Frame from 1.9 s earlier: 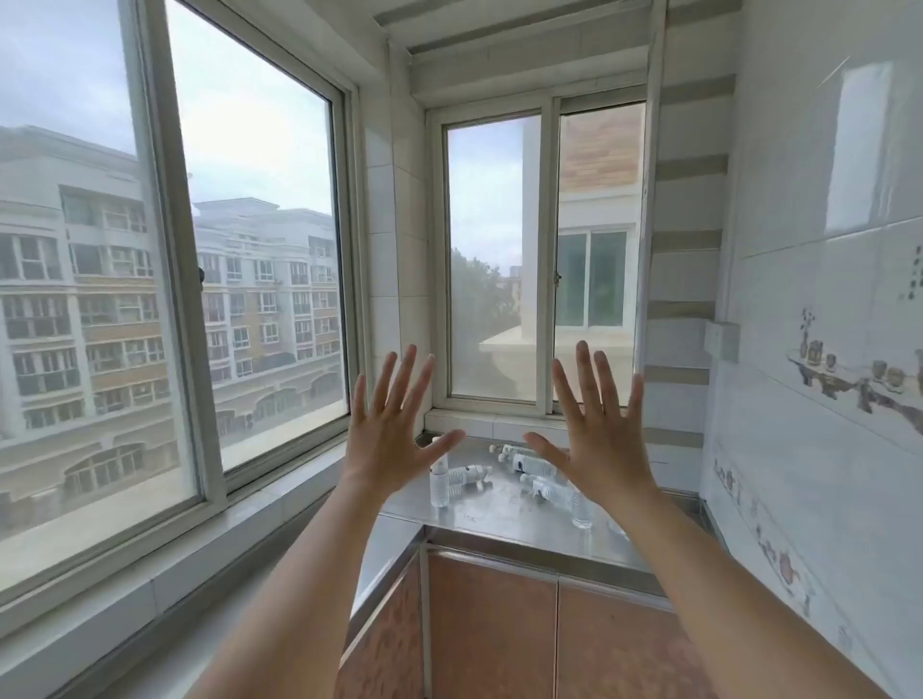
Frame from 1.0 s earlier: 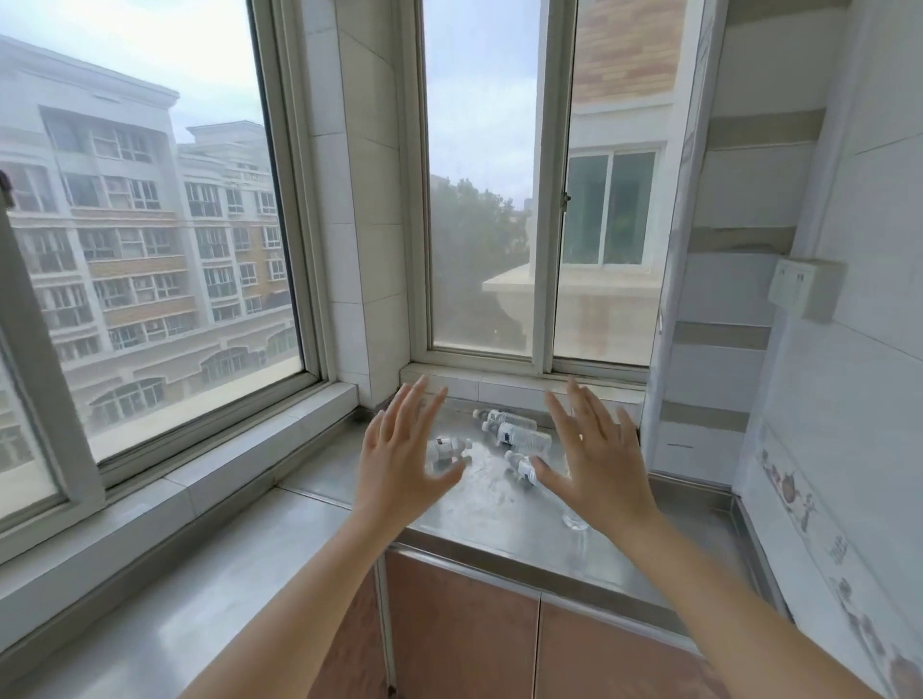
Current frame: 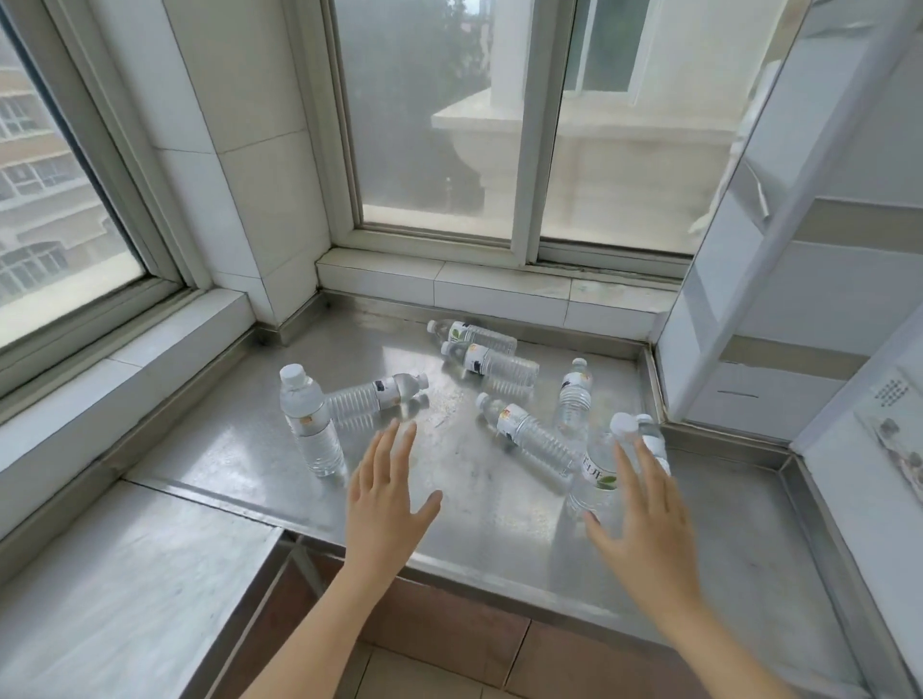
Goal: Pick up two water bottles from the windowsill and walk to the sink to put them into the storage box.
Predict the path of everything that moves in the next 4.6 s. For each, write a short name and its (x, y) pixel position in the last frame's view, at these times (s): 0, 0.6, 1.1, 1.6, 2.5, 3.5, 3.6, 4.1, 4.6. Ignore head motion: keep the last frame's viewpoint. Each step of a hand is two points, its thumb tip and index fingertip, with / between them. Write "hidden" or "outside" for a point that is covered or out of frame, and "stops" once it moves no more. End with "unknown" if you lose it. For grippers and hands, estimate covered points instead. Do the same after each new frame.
clear water bottle with white cap: (600, 468) (600, 468) (600, 465) (611, 462) (693, 547) hidden hidden hidden hidden
clear water bottle with white cap: (528, 437) (528, 437) (528, 437) (528, 431) (603, 447) hidden hidden hidden hidden
left hand: (440, 499)/(410, 428) (526, 471)/(505, 409) (547, 433)/(502, 398) (558, 421)/(491, 402) (613, 475)/(602, 378) unknown
right hand: (586, 518)/(616, 445) (594, 494)/(643, 433) (587, 464)/(612, 423) (588, 449)/(627, 422) (666, 513)/(746, 511) unknown

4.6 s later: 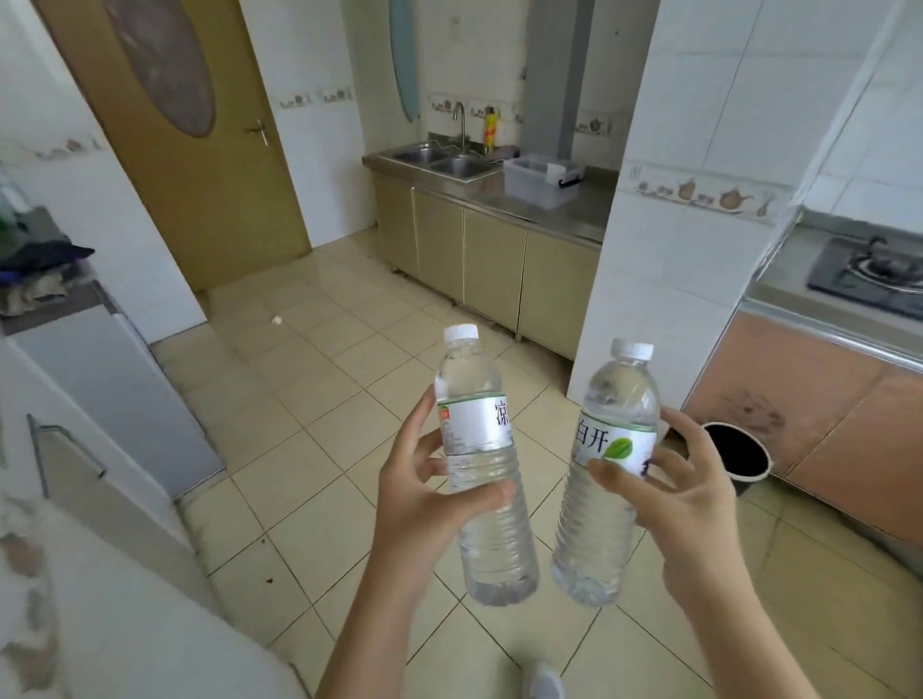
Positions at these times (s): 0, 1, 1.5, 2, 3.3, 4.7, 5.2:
clear water bottle with white cap: (606, 473) (542, 211) (522, 178) (517, 151) (574, 162) stops
clear water bottle with white cap: (483, 466) (490, 208) (483, 165) (483, 139) (562, 161) (554, 130) hidden
left hand: (512, 503)/(448, 388) (504, 215)/(475, 175) (493, 169)/(472, 141) (490, 148)/(477, 119) (564, 170)/(560, 162) (558, 148)/(569, 147) (559, 179)/(580, 179)
right hand: (592, 475)/(644, 408) (534, 204)/(557, 178) (514, 171)/(535, 154) (511, 145)/(525, 131) (563, 163)/(578, 152) (559, 152)/(574, 151) (551, 178)/(566, 180)

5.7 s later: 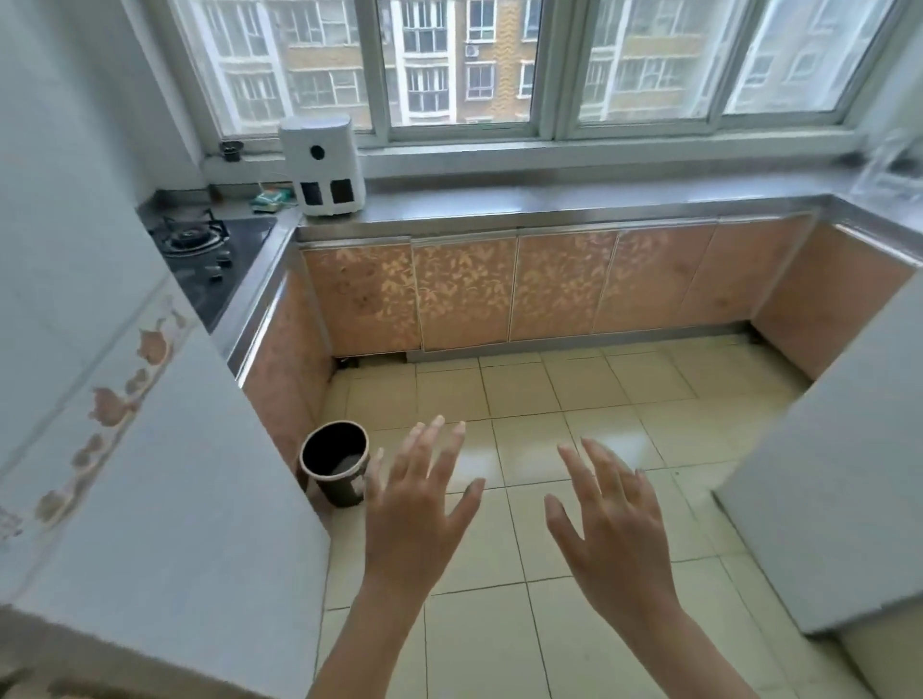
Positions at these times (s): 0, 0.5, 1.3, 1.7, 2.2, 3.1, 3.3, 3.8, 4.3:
left hand: (478, 480)/(458, 429) (576, 326)/(566, 300) (701, 222)/(696, 208) (727, 196)/(723, 186) (770, 177)/(769, 173) (865, 156)/(864, 144) (874, 157)/(873, 143) (884, 164)/(869, 150) (885, 168)/(870, 164)
right hand: (555, 500)/(563, 451) (618, 336)/(626, 325) (717, 233)/(727, 227) (744, 203)/(754, 199) (788, 177)/(802, 179) (888, 158)/(897, 161) (897, 156)/(905, 160) (911, 154)/(917, 161) (893, 175)/(900, 169)

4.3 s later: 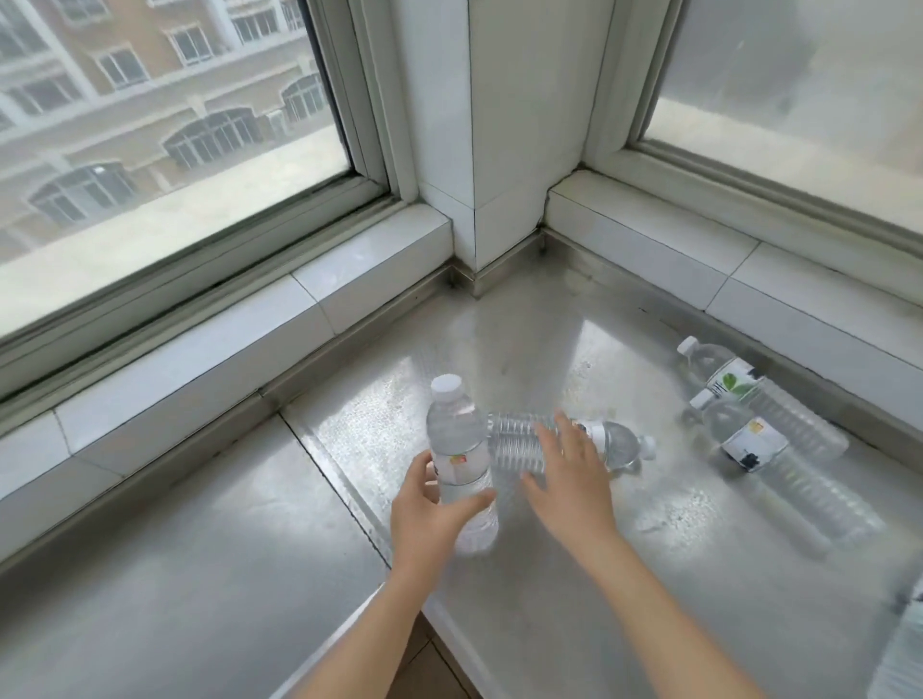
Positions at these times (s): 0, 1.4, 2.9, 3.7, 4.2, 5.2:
clear water bottle with white cap: (461, 464) (432, 456) hidden hidden hidden hidden
clear water bottle with white cap: (562, 445) (539, 462) hidden hidden hidden hidden
left hand: (494, 497)/(456, 458) (467, 479)/(417, 436) unknown
right hand: (526, 469)/(539, 420) (522, 494)/(556, 420) unknown

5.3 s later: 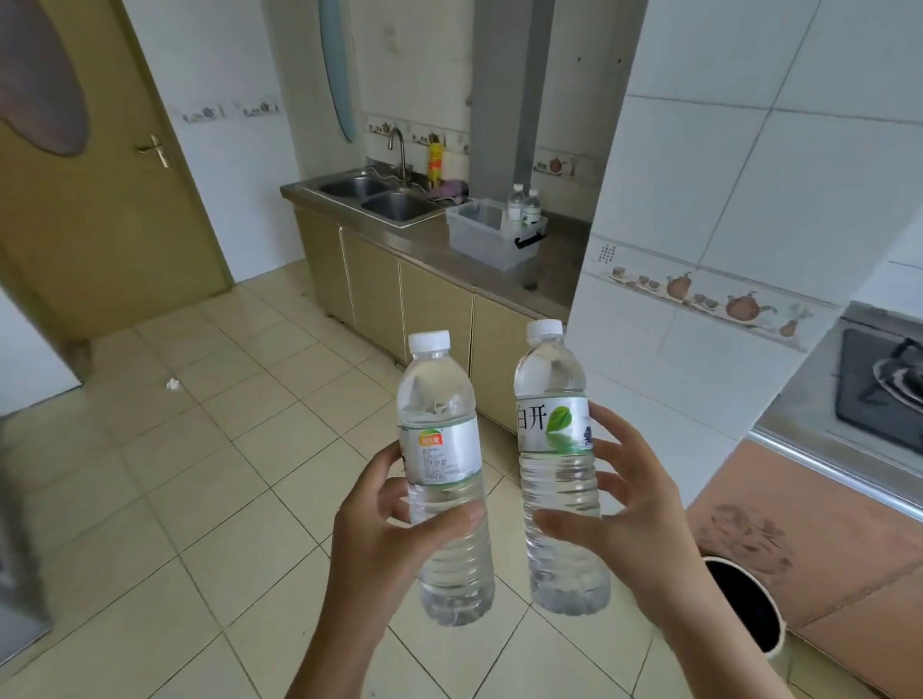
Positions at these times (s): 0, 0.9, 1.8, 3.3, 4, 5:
clear water bottle with white cap: (443, 478) (343, 247) (422, 178) (511, 207) (511, 213) (495, 179)
clear water bottle with white cap: (558, 468) (400, 241) (456, 184) (524, 198) (523, 204) (506, 181)
left hand: (478, 517)/(432, 445) (351, 255)/(343, 244) (428, 186)/(425, 178) (510, 222)/(508, 210) (511, 224)/(510, 217) (494, 197)/(507, 199)
right hand: (536, 527)/(582, 408) (389, 274)/(418, 223) (447, 209)/(470, 178) (509, 216)/(532, 206) (511, 220)/(533, 211) (497, 214)/(518, 209)

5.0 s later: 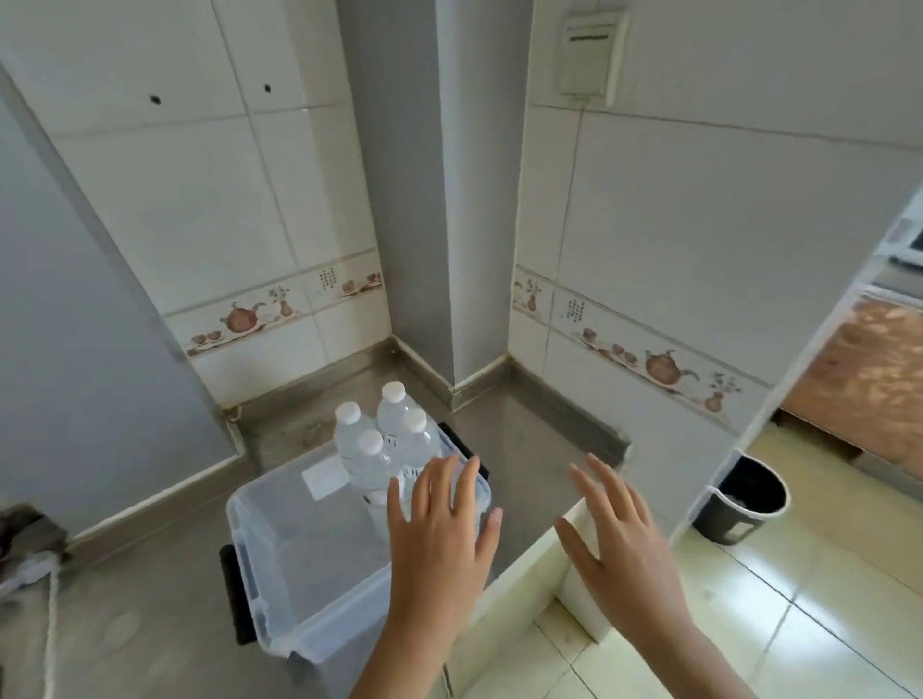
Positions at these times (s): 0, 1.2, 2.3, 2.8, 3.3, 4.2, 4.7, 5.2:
left hand: (494, 506)/(471, 472) outside outside outside outside unknown
right hand: (557, 524)/(571, 469) outside outside unknown

